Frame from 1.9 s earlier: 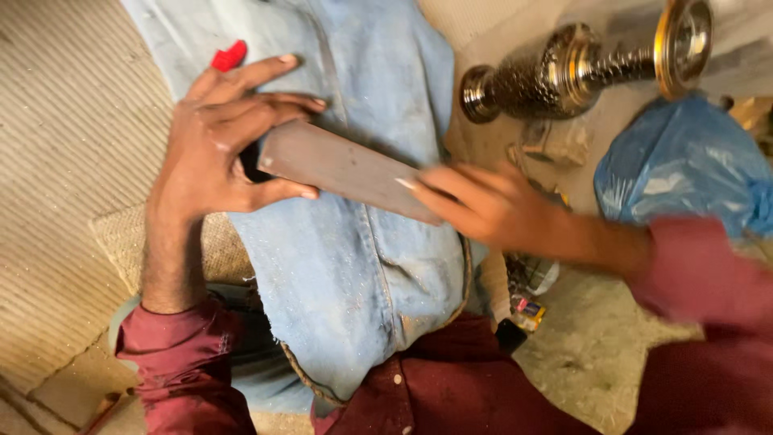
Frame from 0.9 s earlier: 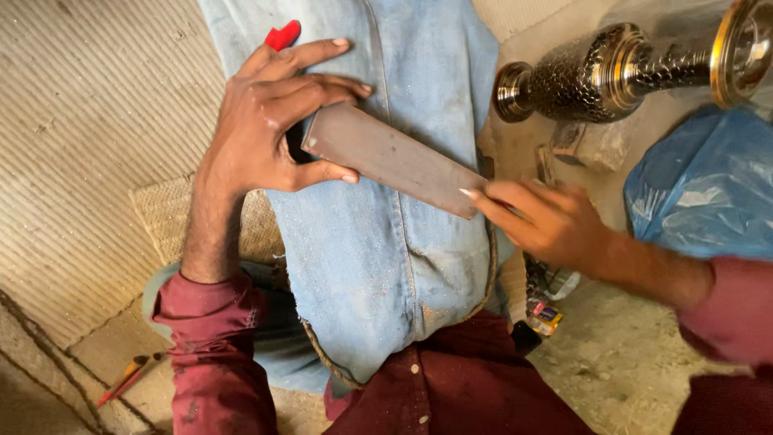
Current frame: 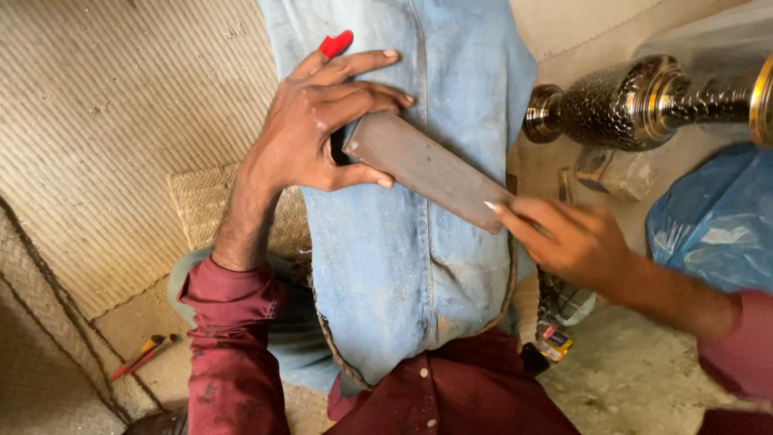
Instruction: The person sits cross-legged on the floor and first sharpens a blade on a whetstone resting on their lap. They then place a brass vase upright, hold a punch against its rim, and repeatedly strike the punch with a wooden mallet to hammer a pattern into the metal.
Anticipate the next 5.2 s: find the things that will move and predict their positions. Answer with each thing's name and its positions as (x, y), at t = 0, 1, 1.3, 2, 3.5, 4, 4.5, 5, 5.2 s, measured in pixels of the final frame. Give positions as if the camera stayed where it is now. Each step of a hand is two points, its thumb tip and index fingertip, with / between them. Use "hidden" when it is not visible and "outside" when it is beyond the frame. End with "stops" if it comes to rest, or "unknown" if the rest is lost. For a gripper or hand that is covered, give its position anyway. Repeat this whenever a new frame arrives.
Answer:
small red-handled blade tool: (507, 211) (439, 157) (515, 218) (431, 151) (516, 223) (495, 209) (462, 176) (426, 152) (508, 206)
right hand: (505, 209)/(474, 186) (471, 183)/(449, 163) (517, 219)/(497, 202) (467, 186)/(444, 162) (509, 219)/(482, 202) (496, 212)/(469, 190) (480, 193)/(450, 169) (465, 184)/(440, 165) (504, 201)/(475, 184)

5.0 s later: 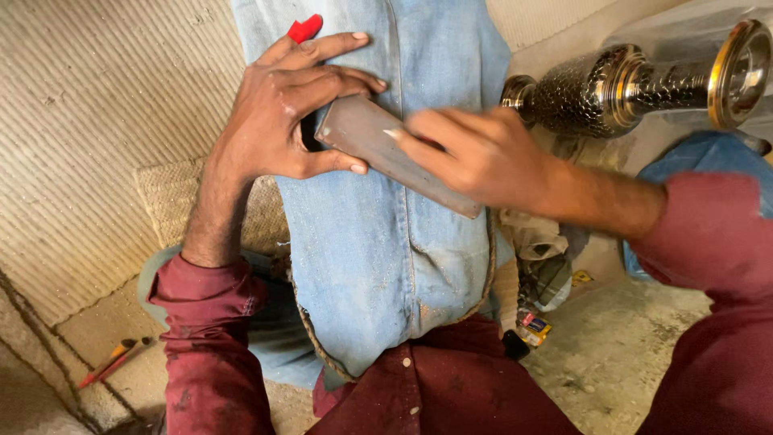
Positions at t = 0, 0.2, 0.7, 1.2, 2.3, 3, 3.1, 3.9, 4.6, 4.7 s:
small red-handled blade tool: (411, 138) (493, 190) (514, 213) (515, 210) (516, 209) (443, 155) (476, 179) (438, 144) (430, 139) (401, 120)
left hand: (374, 173)/(373, 94) (371, 177)/(373, 100) (370, 181)/(366, 108) (366, 184)/(359, 109) (369, 187)/(359, 109) (369, 176)/(360, 105) (375, 178)/(364, 106) (372, 177)/(365, 107) (375, 173)/(371, 99) (374, 173)/(372, 99)
right hand: (450, 169)/(425, 150) (489, 186)/(460, 170) (515, 218)/(491, 204) (509, 216)/(493, 203) (513, 212)/(496, 205) (479, 188)/(465, 176) (500, 199)/(473, 179) (457, 167)/(434, 148) (458, 169)/(437, 150) (443, 160)/(424, 142)

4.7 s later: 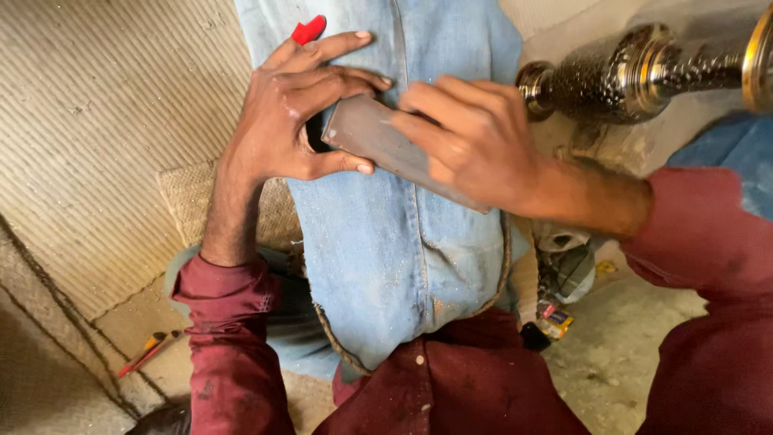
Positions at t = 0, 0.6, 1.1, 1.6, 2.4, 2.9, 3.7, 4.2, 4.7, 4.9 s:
small red-handled blade tool: (408, 116) (513, 194) (498, 182) (449, 147) (496, 184) (456, 146) (491, 183) (463, 147) (413, 110) (510, 186)
right hand: (453, 155)/(432, 138) (509, 184)/(477, 171) (512, 180)/(478, 168) (476, 167)/(450, 153) (509, 187)/(480, 172) (485, 165)/(460, 155) (489, 179)/(455, 161) (484, 162)/(459, 148) (443, 138)/(421, 122) (516, 183)/(487, 172)

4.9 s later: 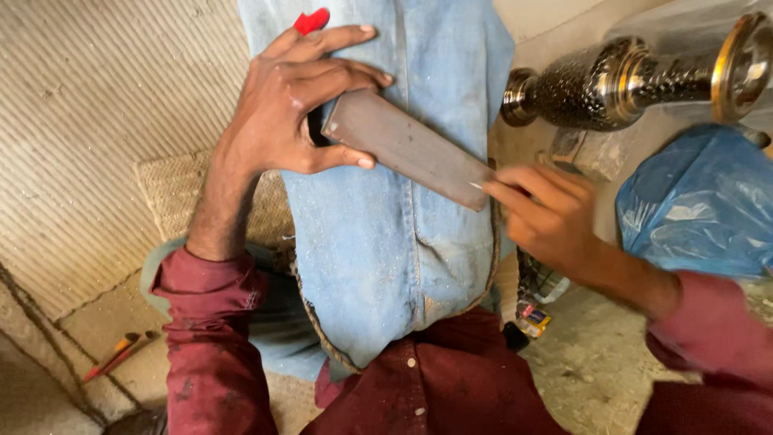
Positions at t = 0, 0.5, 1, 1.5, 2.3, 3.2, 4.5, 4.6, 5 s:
small red-handled blade tool: (502, 186) (506, 193) (477, 173) (441, 141) (498, 193) (505, 208) (514, 213) (509, 210) (509, 209)
left hand: (380, 169)/(380, 92) (380, 168)/(379, 91) (376, 170)/(373, 95) (377, 166)/(377, 92) (372, 172)/(371, 98) (366, 181)/(359, 104) stops
right hand: (508, 184)/(481, 172) (503, 187)/(478, 176) (474, 174)/(440, 153) (458, 162)/(436, 147) (510, 213)/(492, 196) (497, 206)/(489, 203) (513, 218)/(490, 207) (508, 213)/(492, 204) (507, 213)/(487, 204)

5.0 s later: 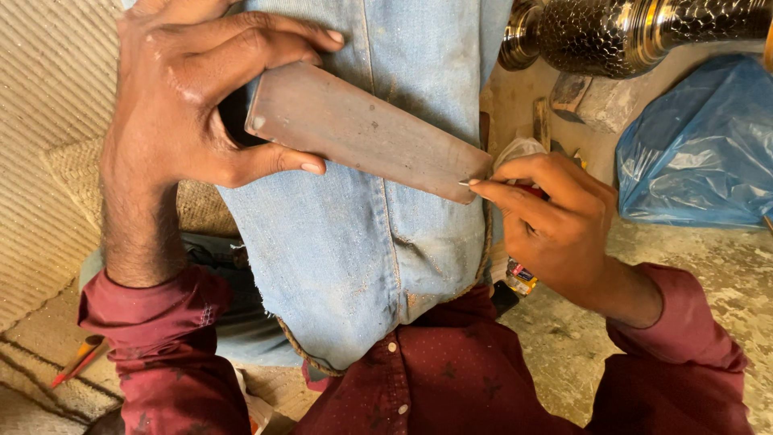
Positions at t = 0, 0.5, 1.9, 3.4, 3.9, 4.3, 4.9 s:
small red-handled blade tool: (505, 185) (489, 185) (497, 167) (359, 57) (390, 68) (354, 52) (497, 161)
left hand: (327, 171)/(304, 68) (330, 171)/(301, 69) (334, 149)/(321, 49) (331, 142)/(320, 38) (330, 143)/(321, 43) stops
right hand: (502, 189)/(479, 181) (505, 200)/(484, 182) (500, 171)/(470, 141) (420, 111)/(391, 84) (433, 118)/(407, 89) (402, 103)/(380, 81) (492, 151)/(458, 130)

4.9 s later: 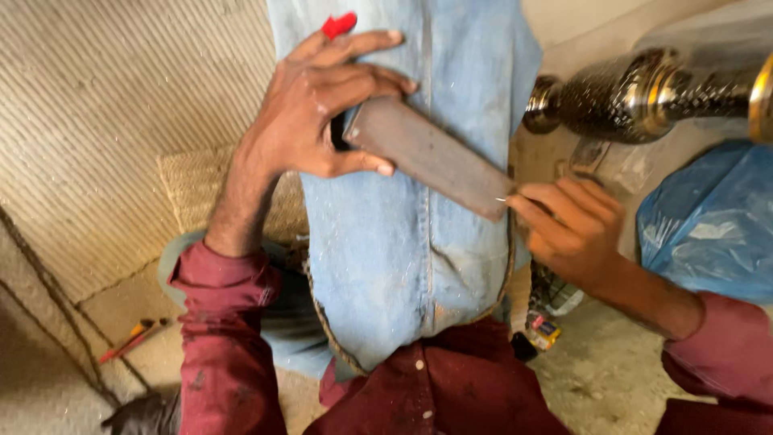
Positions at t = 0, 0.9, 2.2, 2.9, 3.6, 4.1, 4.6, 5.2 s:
small red-handled blade tool: (524, 199) (521, 199) (521, 196) (424, 119) (481, 166) (519, 198) (458, 240) (452, 241)
left hand: (392, 173)/(396, 99) (397, 172)/(396, 98) (397, 172)/(397, 98) (390, 172)/(394, 97) (392, 172)/(396, 99) (387, 170)/(395, 92) (457, 245)/(454, 214) (454, 230)/(455, 218)
right hand: (520, 192)/(493, 171) (520, 203)/(496, 179) (515, 189)/(484, 164) (469, 161)/(446, 135) (478, 169)/(446, 142) (540, 216)/(523, 203) (469, 250)/(469, 226) (461, 247)/(454, 225)

